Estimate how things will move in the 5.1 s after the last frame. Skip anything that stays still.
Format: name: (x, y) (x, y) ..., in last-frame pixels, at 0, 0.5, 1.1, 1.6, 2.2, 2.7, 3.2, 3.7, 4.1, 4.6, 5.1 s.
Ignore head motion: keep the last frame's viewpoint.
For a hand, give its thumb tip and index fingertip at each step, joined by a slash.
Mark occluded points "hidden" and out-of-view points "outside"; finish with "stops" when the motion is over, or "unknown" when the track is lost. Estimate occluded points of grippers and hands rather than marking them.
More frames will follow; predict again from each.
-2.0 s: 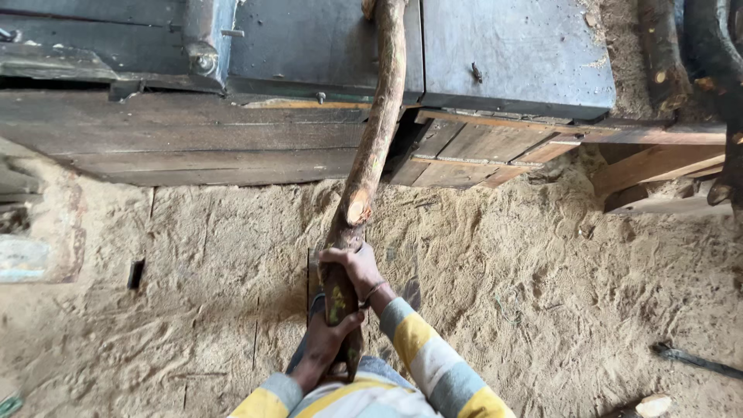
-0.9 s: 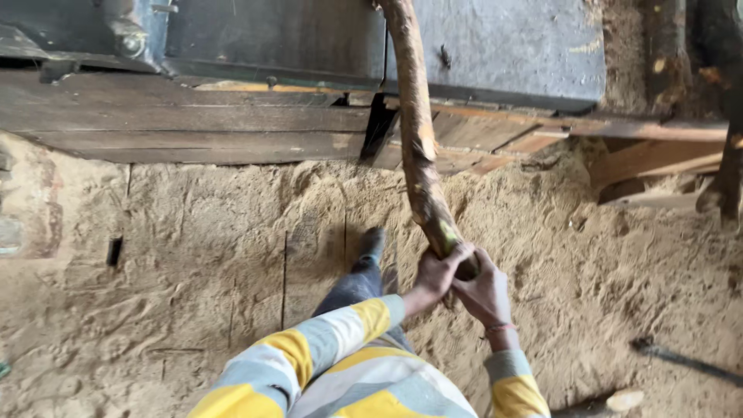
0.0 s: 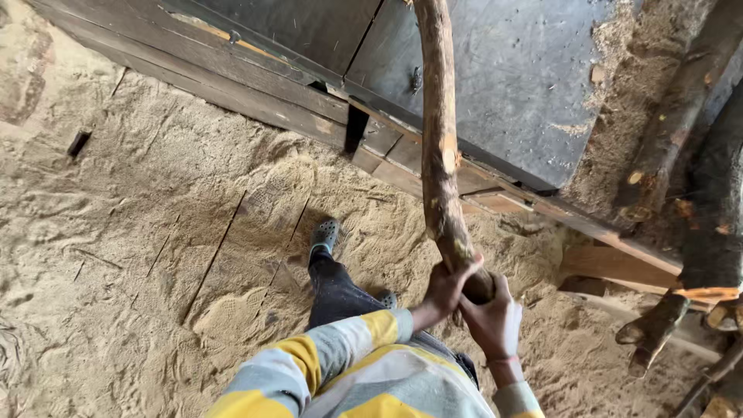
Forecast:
light brown curved branch: (440, 139) (454, 107) (436, 29) (418, 9) outside outside outside hidden hidden hidden hidden
smooth grey-brown branch: (679, 116) (679, 116) (679, 116) (679, 116) (679, 116) (679, 116) (679, 116) (679, 116) outside (623, 14) (381, 140)
left hand: (477, 262)/(481, 270) (477, 212)/(480, 225) (396, 181)/(380, 130) (338, 148)/(328, 116) (331, 114)/(321, 85) (357, 86)/(337, 65) outside (420, 127)/(417, 89) (468, 211)/(468, 200) (430, 143)/(431, 155) (299, 276)/(310, 256)
right hand: (457, 287)/(482, 272) (460, 240)/(484, 234) (386, 140)/(424, 108) (342, 115)/(391, 83) (332, 89)/(386, 55) (354, 66)/(407, 35) (391, 108)/(389, 105) (593, 223)/(634, 209) (586, 217)/(641, 201) (469, 153)/(458, 156) (259, 302)/(266, 285)

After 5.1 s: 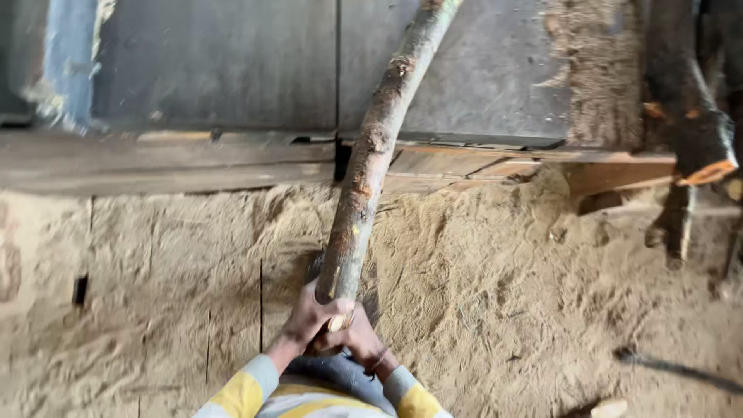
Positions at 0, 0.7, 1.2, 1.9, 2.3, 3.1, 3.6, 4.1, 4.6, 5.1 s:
smooth grey-brown branch: (374, 151) (281, 112) (286, 14) outside outside outside outside hidden hidden hidden
left hand: (349, 304)/(350, 282) (290, 261)/(287, 249) (313, 193)/(314, 188) (394, 108)/(363, 74) (439, 117)/(407, 91) (437, 65)/(410, 58) outside (614, 143)/(607, 160) outside (652, 117)/(630, 133)
right hand: (323, 343)/(322, 325) (270, 305)/(265, 291) (295, 237)/(291, 222) (383, 121)/(399, 89) (434, 141)/(454, 86) (428, 104)/(456, 45) outside (479, 150)/(491, 125) (641, 157)/(646, 146) outside

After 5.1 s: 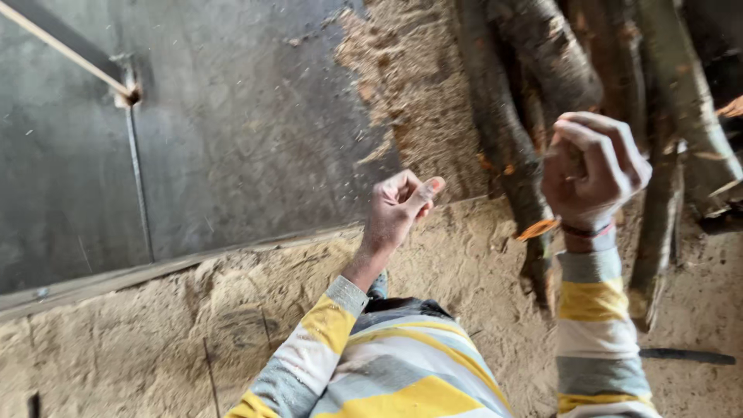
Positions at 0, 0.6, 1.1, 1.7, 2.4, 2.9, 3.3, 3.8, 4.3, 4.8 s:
dark curved log with orange cut end: (497, 116) (473, 85) (330, 89) (309, 149) (305, 160) (202, 203) (105, 261) (83, 252) (90, 189) (121, 143)
left hand: (436, 185)/(426, 201) (508, 171)/(501, 189) (334, 190)/(333, 202) (341, 328)/(290, 312) (347, 310)/(350, 298) (207, 367)/(230, 354) outside/(127, 411) (65, 417)/(103, 404) (74, 345)/(114, 334) (178, 294)/(178, 281)
right hand: (570, 129)/(561, 124) (492, 208)/(532, 169) (294, 215)/(331, 189) (331, 270)/(309, 277) (337, 285)/(357, 219) (178, 366)/(217, 285) outside/(116, 350) outside/(92, 335) (41, 334)/(108, 252) (129, 271)/(166, 241)

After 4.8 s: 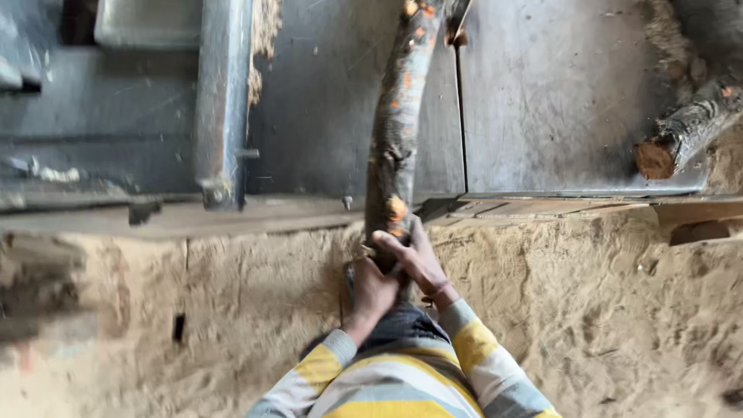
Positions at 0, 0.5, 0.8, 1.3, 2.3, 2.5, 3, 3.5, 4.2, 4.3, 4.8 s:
dark curved log with orange cut end: (397, 122) (416, 171) (424, 178) (461, 188) (494, 150) (494, 133) (489, 94) (436, 112) (423, 91) (417, 88) (383, 69)
left hand: (407, 266)/(395, 254) (448, 318)/(410, 284) (484, 305)/(472, 288) (532, 320)/(468, 276) (561, 235)/(484, 205) (563, 217)/(486, 189) (521, 143)/(459, 122) (420, 186)/(391, 155) (398, 152)/(367, 116) (394, 143)/(364, 109) (383, 107)/(347, 71)
right hand: (383, 232)/(395, 216) (448, 260)/(434, 258) (462, 286)/(477, 252) (516, 293)/(490, 298) (551, 232)/(518, 245) (551, 216)/(517, 230) (519, 129)/(483, 139) (423, 180)/(424, 187) (393, 148)/(394, 153) (388, 136)/(393, 145) (419, 151)/(412, 155)

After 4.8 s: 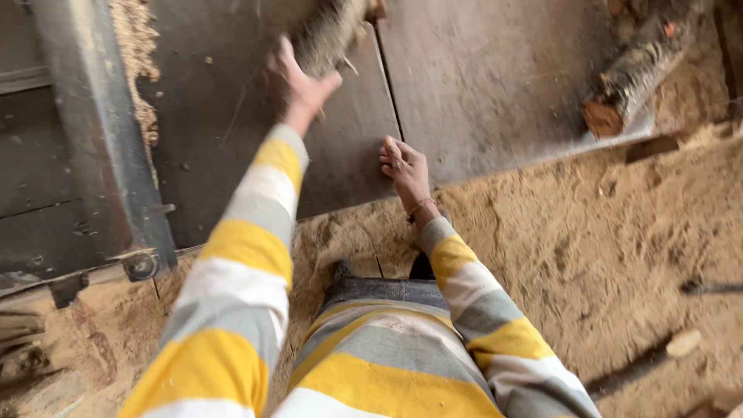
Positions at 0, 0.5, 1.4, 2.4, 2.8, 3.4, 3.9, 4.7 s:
thick bent log with rough bark: (662, 41) (662, 41) (638, 116) (485, 218) (376, 335) (442, 285) (497, 207) (499, 124)
left hand: (337, 81)/(284, 40) (357, 121)/(319, 103) (558, 224)/(519, 203) (382, 317)/(390, 302) outside outside/(422, 376) (506, 365)/(485, 327) (495, 282)/(476, 252)
right hand: (389, 140)/(381, 142) (630, 173)/(615, 183) (553, 197)/(579, 198) (483, 305)/(465, 265) outside/(367, 399) (474, 265)/(454, 261) (522, 178)/(500, 180) (522, 97)/(505, 99)

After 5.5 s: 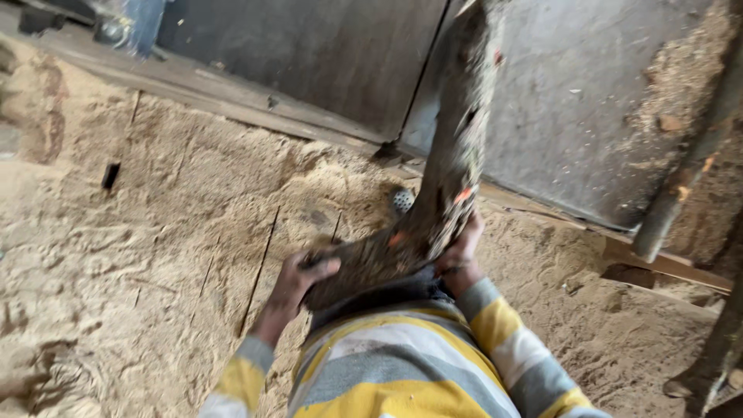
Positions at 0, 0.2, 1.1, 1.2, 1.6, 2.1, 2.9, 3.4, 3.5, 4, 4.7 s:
thick bent log with rough bark: (450, 180) (423, 182) (483, 25) (490, 12) (503, 11) (536, 19) hidden hidden hidden hidden hidden
thin curved grey branch: (700, 151) (700, 151) (700, 151) (700, 151) (700, 151) (700, 151) (389, 158) (330, 121) (342, 99) (422, 30) (459, 39)
left hand: (334, 264)/(337, 251) (338, 315)/(333, 273) (457, 94)/(444, 94) (463, 74)/(451, 75) (488, 52)/(471, 54) (622, 20)/(575, 19) (353, 277)/(344, 235) (331, 254)/(300, 194) (340, 240)/(308, 178) (420, 164)/(409, 132) (424, 161)/(439, 118)
right hand: (470, 196)/(447, 184) (451, 190)/(426, 180) (465, 78)/(499, 64) (473, 57)/(502, 44) (494, 37)/(520, 28) (623, 200)/(671, 201) (337, 250)/(334, 254) (316, 196)/(318, 204) (324, 180)/(327, 191) (403, 112)/(440, 84) (439, 138)/(462, 130)

